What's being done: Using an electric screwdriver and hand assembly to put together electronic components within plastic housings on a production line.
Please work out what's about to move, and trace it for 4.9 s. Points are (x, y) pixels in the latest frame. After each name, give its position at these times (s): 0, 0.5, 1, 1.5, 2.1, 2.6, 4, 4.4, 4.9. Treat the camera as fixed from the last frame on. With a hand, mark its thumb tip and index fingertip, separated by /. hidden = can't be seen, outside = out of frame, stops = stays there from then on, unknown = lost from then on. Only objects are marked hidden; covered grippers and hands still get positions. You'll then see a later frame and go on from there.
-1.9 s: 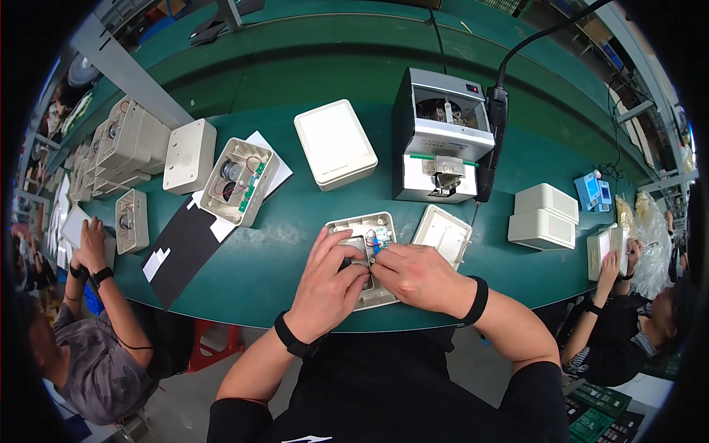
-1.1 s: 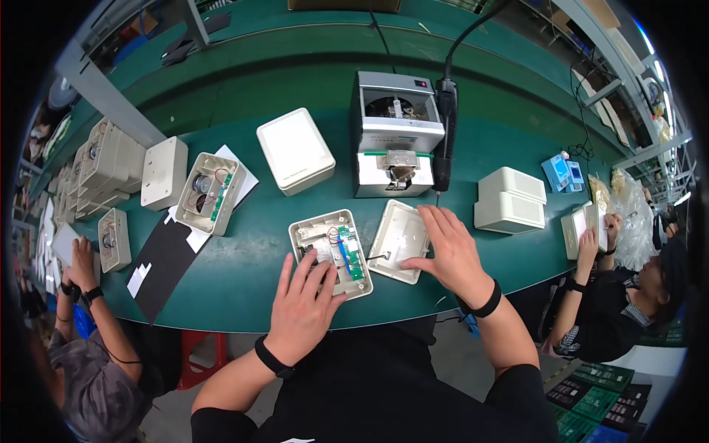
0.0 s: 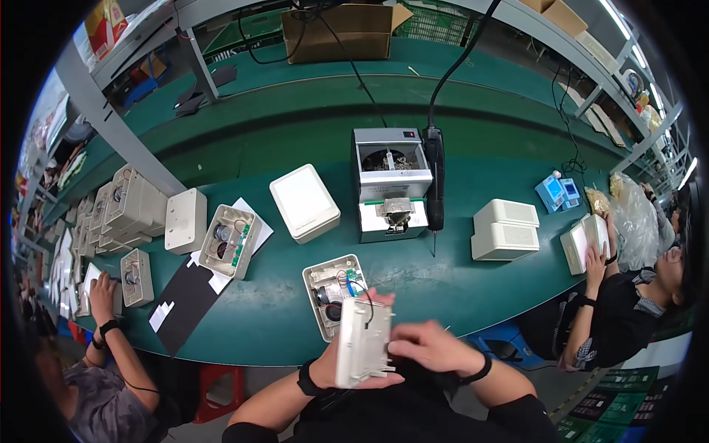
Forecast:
white speaker lid with cable: (361, 342) (360, 357) (305, 345) (309, 365) (331, 366) (330, 363) (345, 355) (343, 319) (369, 273)
left hand: (401, 385)/(382, 296) (367, 365)/(340, 295) (295, 350)/(296, 329) (298, 375)/(279, 359) (328, 373)/(316, 359) (332, 370)/(322, 358) (346, 370)/(342, 353) (335, 308)/(333, 298) (336, 303)/(333, 286)
right hand: (394, 335)/(385, 325) (390, 308)/(376, 309) (391, 307)/(378, 331) (371, 340)/(369, 344) (377, 316)/(374, 311) (374, 321)/(378, 320) (381, 312)/(387, 308) (359, 339)/(338, 271) (387, 332)/(364, 239)

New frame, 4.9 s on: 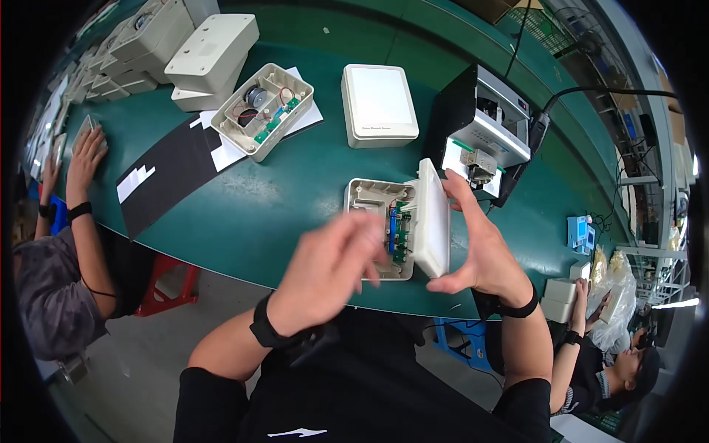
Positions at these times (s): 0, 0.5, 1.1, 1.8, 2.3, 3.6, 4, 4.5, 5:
beige speaker housing with electronics: (382, 228) (382, 228) (382, 228) (382, 228) (382, 228) (381, 231) (370, 244) (340, 261) (332, 252)
white speaker lid with cable: (432, 219) (392, 230) (385, 233) (389, 231) (391, 224) (382, 229) (366, 278) (340, 297) (349, 288)
left hand: (386, 241)/(379, 215) (388, 304)/(375, 296) (385, 305)/(379, 297) (391, 310)/(372, 306) (397, 312)/(381, 293) (361, 239)/(345, 193) (355, 281)/(343, 210) (298, 282)/(318, 211) (265, 266)/(299, 210)
right hand: (420, 294)/(441, 179) (397, 295)/(402, 190) (397, 292)/(386, 197) (408, 292)/(383, 196) (415, 288)/(384, 188) (393, 253)/(428, 199) (383, 289)/(403, 229) (357, 302)/(388, 245) (321, 291)/(372, 230)

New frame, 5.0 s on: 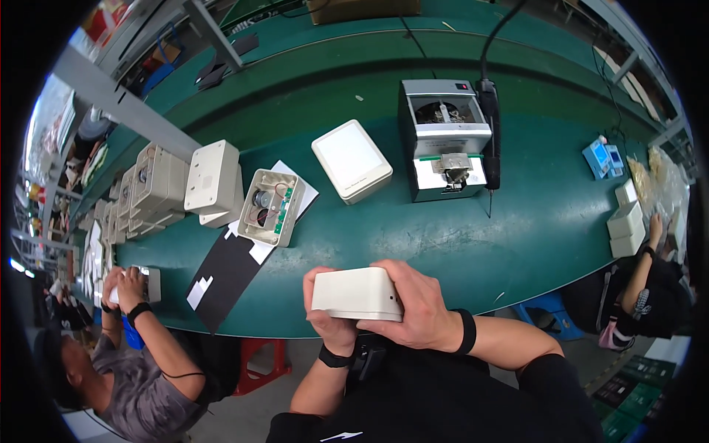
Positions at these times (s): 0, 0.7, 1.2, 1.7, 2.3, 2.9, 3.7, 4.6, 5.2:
beige speaker housing with electronics: (357, 293) (374, 273) (392, 278) (402, 280) (395, 269) (341, 123) (346, 145) stops
white speaker lid with cable: (375, 316) (378, 302) (406, 296) (414, 301) (406, 294) hidden hidden hidden hidden
beige speaker housing with electronics: (271, 207) (271, 207) (271, 207) (271, 207) (271, 207) (271, 207) (276, 203) (382, 263) (393, 264)
left hand: (305, 320)/(327, 270) (383, 317)/(340, 267) (396, 297)/(362, 261) (408, 307)/(373, 263) (402, 307)/(353, 271) (305, 257)/(280, 235) (293, 234)/(256, 212) (385, 303)/(352, 260) (258, 241)/(251, 244)
right hand: (357, 324)/(375, 267) (387, 311)/(403, 238) (411, 302)/(406, 218) (409, 307)/(412, 241) (433, 286)/(423, 225) (365, 156)/(344, 124) (382, 243)/(373, 217) (420, 248)/(421, 224) (445, 256)/(447, 236)

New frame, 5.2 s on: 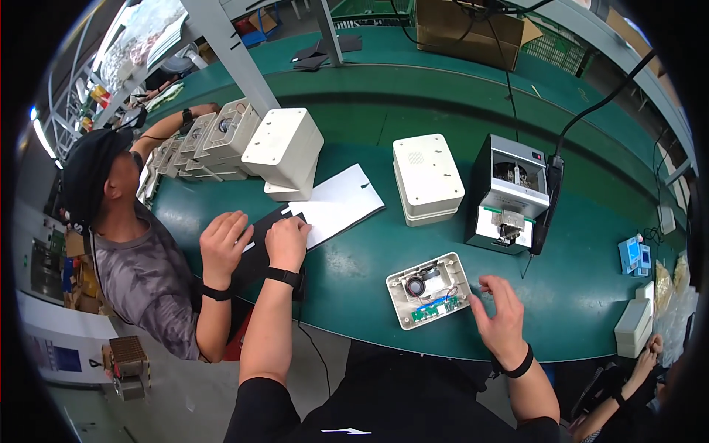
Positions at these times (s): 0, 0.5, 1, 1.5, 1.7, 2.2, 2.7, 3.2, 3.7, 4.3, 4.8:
beige speaker housing with electronics: (429, 290) (428, 288) (428, 288) (428, 288) (428, 288) (428, 288) (436, 297) (442, 296) stops
small black adhesive strip: hidden hidden hidden hidden (281, 220) (408, 308) (469, 295) (437, 302) (431, 300) (434, 300) (437, 300)
left hand: (309, 228)/(301, 228) (302, 225)/(299, 231) (303, 224)/(303, 229) (306, 228)/(301, 231) (299, 232)/(294, 233) (397, 311)/(398, 305) (412, 335)/(402, 290) (419, 311)/(420, 302) (423, 307)/(424, 300) (428, 307)/(429, 303) (430, 303)/(431, 298)
right hand: (475, 299)/(483, 281) (470, 305)/(477, 288) (467, 305)/(474, 290) (470, 308)/(477, 292) (468, 302)/(475, 285) (419, 319)/(418, 307) (476, 294)/(474, 291) (450, 302)/(446, 296) (441, 304)/(438, 300) (440, 319)/(442, 305) (447, 312)/(447, 303)

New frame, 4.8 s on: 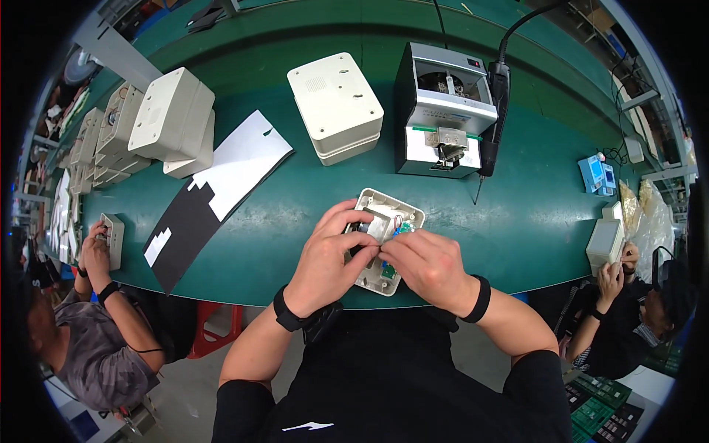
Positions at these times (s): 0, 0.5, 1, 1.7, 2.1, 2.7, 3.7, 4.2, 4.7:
beige speaker housing with electronics: (382, 241) (382, 241) (382, 241) (382, 241) (382, 241) (382, 241) (382, 234) (364, 260) (364, 260)
left hand: (370, 251)/(370, 245) (368, 257)/(370, 250) (367, 252)/(369, 244) (370, 257)/(369, 253) (371, 255)/(368, 253) (369, 255)/(367, 254) (383, 280)/(375, 248) (249, 349)/(228, 342) outside
right hand: (392, 259)/(390, 248) (393, 265)/(385, 251) (388, 253)/(390, 247) (390, 262)/(393, 261) (385, 261)/(389, 259) (385, 265)/(387, 263) (412, 315)/(412, 310) (308, 377)/(305, 370) outside

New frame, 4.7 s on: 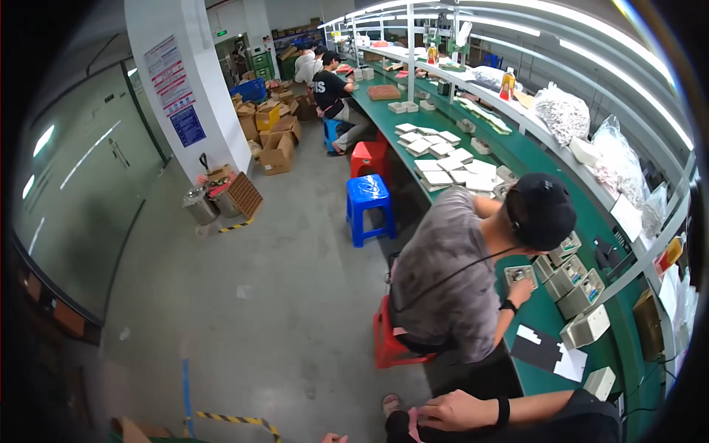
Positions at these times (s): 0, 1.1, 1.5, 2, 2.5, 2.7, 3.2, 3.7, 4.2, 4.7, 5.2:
stack of white lids: (427, 167) (427, 167) (427, 167) (425, 175) (425, 187) (428, 189) (427, 183) (414, 173) (363, 185) (329, 293) (444, 413)
stack of white lids: (438, 179) (438, 179) (438, 179) (434, 200) (435, 208) (437, 211) (433, 188) (418, 187) (335, 216) (280, 322) (312, 434)
left hand: (345, 436)/(338, 439) (261, 244)/(258, 244) (332, 175)/(331, 175) (420, 185)/(413, 186) (423, 202)/(416, 200) (425, 200)/(418, 199) (429, 193)/(425, 201) (413, 182)/(413, 193) (359, 196)/(366, 211) (332, 297)/(345, 316) (434, 412)/(437, 405)
right hand: (423, 424)/(425, 414) (345, 210)/(354, 205) (407, 190)/(419, 198) (436, 202)/(441, 223) (433, 211)/(439, 225) (436, 215)/(442, 225) (436, 193)/(435, 199) (419, 191)/(422, 202) (329, 222)/(340, 238) (279, 322)/(285, 342) (310, 431)/outside

